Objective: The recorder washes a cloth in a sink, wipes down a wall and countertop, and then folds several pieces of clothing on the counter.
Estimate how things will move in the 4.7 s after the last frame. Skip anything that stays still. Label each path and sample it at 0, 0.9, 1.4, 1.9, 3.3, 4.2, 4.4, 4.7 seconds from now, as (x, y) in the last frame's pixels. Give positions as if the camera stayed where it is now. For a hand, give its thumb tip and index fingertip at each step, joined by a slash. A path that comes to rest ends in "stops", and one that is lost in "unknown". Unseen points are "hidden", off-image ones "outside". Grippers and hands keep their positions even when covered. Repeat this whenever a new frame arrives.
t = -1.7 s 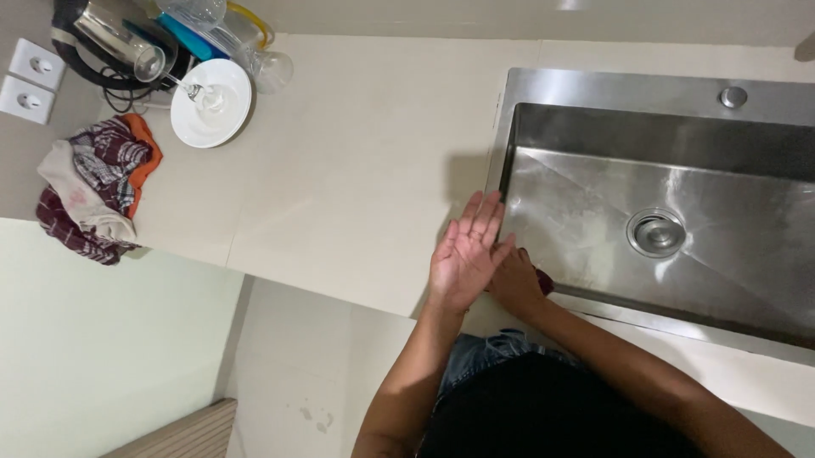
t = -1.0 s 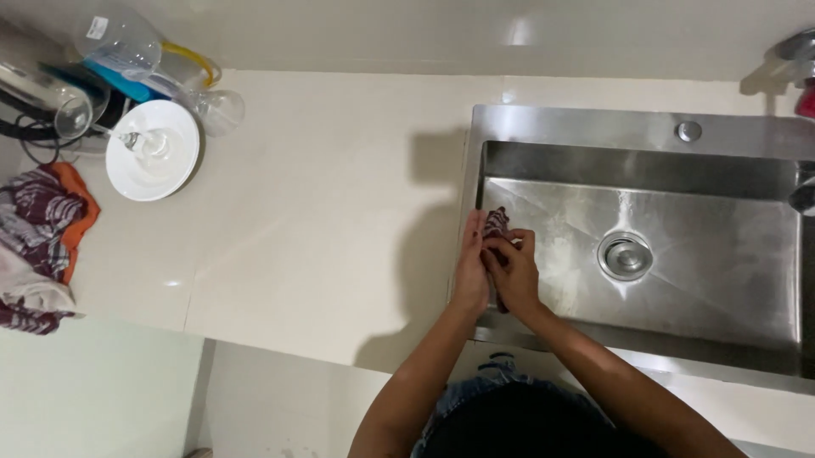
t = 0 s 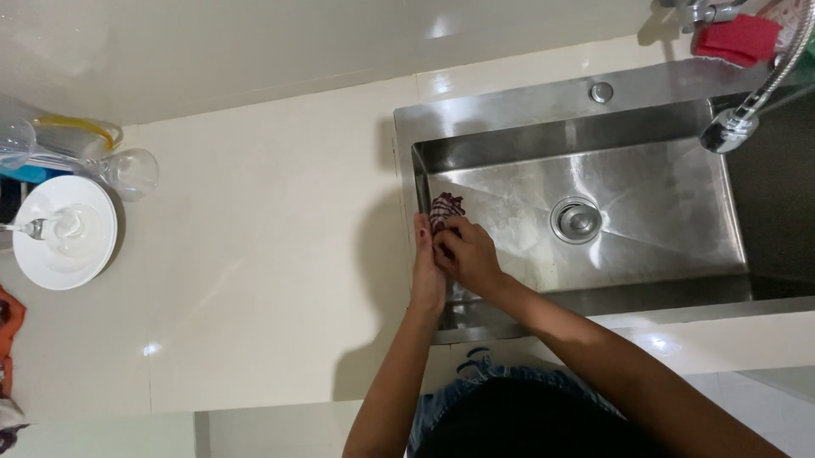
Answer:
maroon plaid cloth: (446, 216) (429, 209) (403, 174) (379, 147) (359, 325) (386, 269) (399, 342) (461, 348)
left hand: (420, 229)/(422, 212) (399, 225)/(411, 207) (438, 265)/(416, 230) (428, 260)/(414, 225) (366, 369)/(334, 365) (321, 353)/(286, 353) (322, 352)/(286, 353) (336, 353)/(301, 350)
right hand: (436, 250)/(439, 240) (422, 247)/(419, 236) (410, 203)/(405, 173) (392, 182)/(373, 167) (360, 333)/(341, 324) (376, 308)/(364, 285) (384, 374)/(364, 347) (454, 379)/(435, 346)

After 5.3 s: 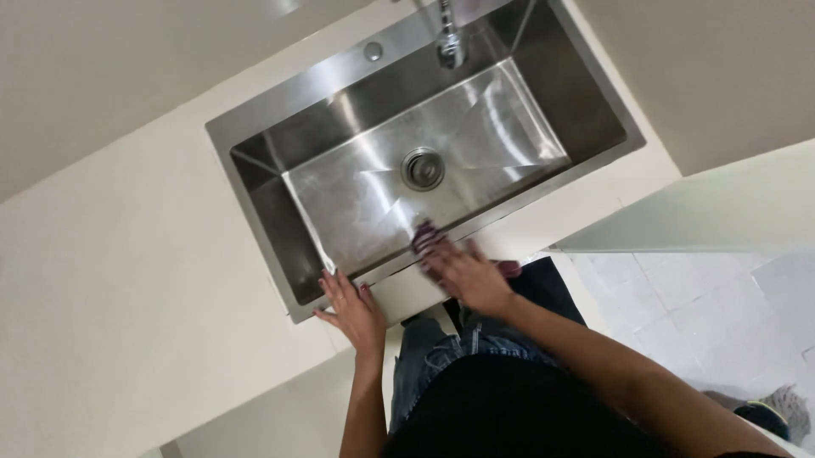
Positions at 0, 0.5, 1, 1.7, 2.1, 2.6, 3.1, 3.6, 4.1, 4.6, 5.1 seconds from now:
maroon plaid cloth: (446, 252) (603, 176) (640, 149) (675, 184) (606, 59) (597, 53) (406, 60) (234, 101) (169, 185) (81, 186) (70, 349)
left hand: (363, 289)/(341, 272) (366, 283)/(346, 268) (366, 286)/(351, 272) (366, 284)/(353, 271) (363, 287)/(349, 274) (363, 283)/(349, 271) (368, 283)/(356, 272) (360, 282)/(346, 271) (275, 323)/(258, 307) (54, 438)/(8, 453) (59, 439)/(17, 449)
right hand: (450, 278)/(438, 250) (589, 185)/(615, 157) (633, 161)/(643, 141) (677, 182)/(682, 143) (590, 90)/(595, 52) (583, 70)/(586, 49) (394, 63)/(402, 50) (242, 130)/(227, 111) (162, 226)/(156, 208) (61, 208)/(46, 188) (58, 366)/(50, 362)

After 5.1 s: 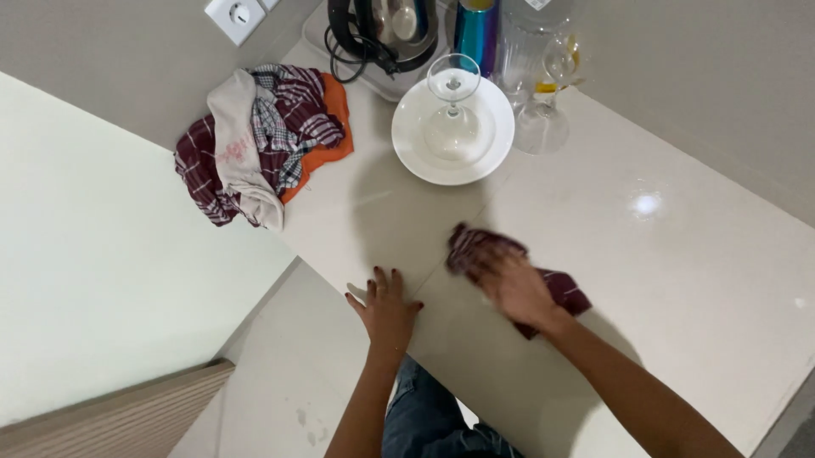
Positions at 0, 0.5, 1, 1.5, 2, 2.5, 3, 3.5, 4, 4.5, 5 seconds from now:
maroon plaid cloth: (509, 274) (363, 281) (334, 202) (396, 212) (377, 256) (580, 263) (652, 214) (804, 389) outside outside outside
left hand: (419, 306)/(392, 272) (305, 270)/(301, 247) (281, 177)/(278, 150) (275, 161)/(274, 142) (281, 161)/(279, 142) (375, 232)/(377, 207) (521, 296)/(537, 272) (549, 318)/(568, 298) (614, 425)/(644, 419) (575, 433)/(607, 434) outside
right hand: (488, 271)/(480, 254) (343, 284)/(342, 265) (307, 199)/(311, 176) (373, 215)/(384, 189) (361, 261)/(365, 251) (540, 246)/(561, 235) (621, 194)/(633, 174) (768, 359)/(804, 353) outside/(748, 457) outside outside

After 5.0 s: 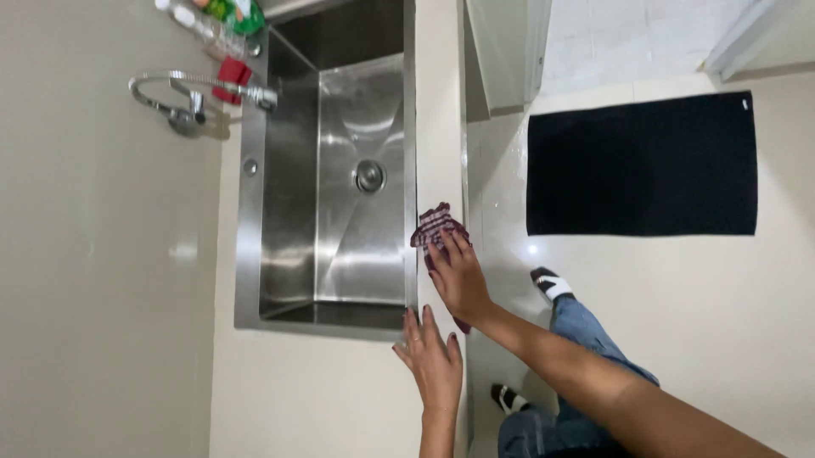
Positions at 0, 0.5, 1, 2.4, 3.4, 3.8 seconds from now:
maroon plaid cloth: (441, 239) (468, 213) (466, 94) outside (384, 78) outside
left hand: (452, 336)/(426, 306) (465, 307)/(431, 267) (466, 327)/(434, 290) (474, 175)/(447, 180) (373, 84)/(365, 90) outside
right hand: (433, 268)/(431, 239) (450, 195)/(475, 174) (448, 73)/(471, 56) outside (362, 42)/(344, 45) outside

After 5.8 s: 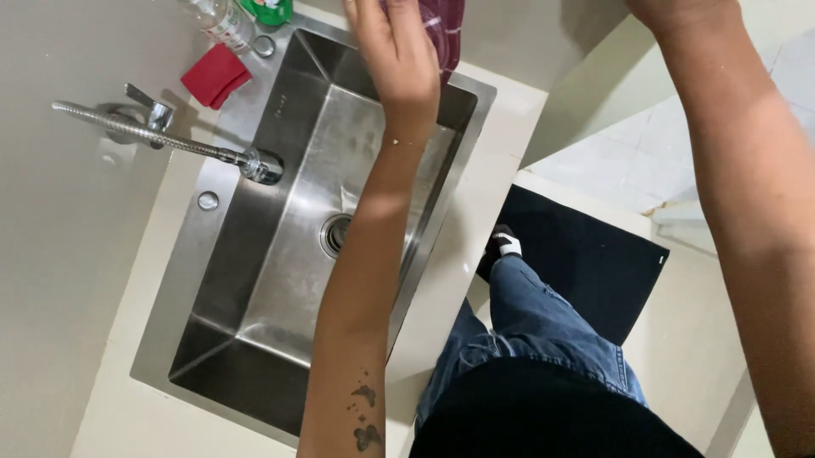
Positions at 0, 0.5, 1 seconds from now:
maroon plaid cloth: (441, 32) (454, 97) (403, 141)
left hand: outside (414, 56)/(409, 48) (382, 139)/(335, 98)

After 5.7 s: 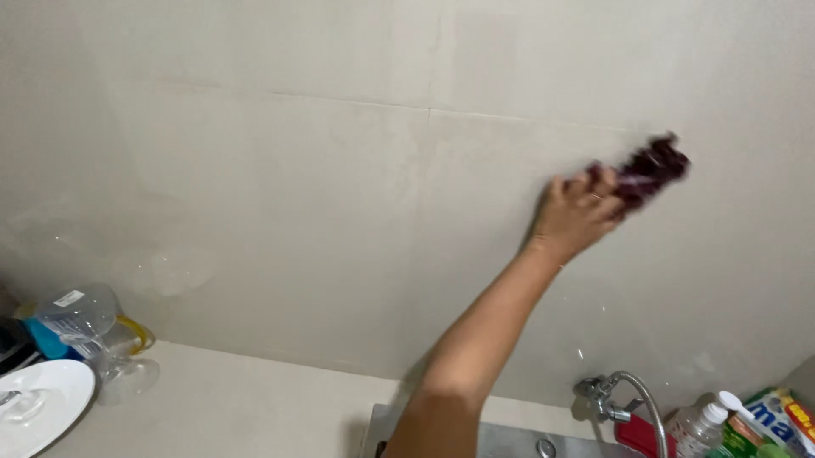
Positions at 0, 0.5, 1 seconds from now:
maroon plaid cloth: (641, 176) outside (589, 222)
left hand: (608, 220)/(605, 200) outside (529, 239)/(514, 201)

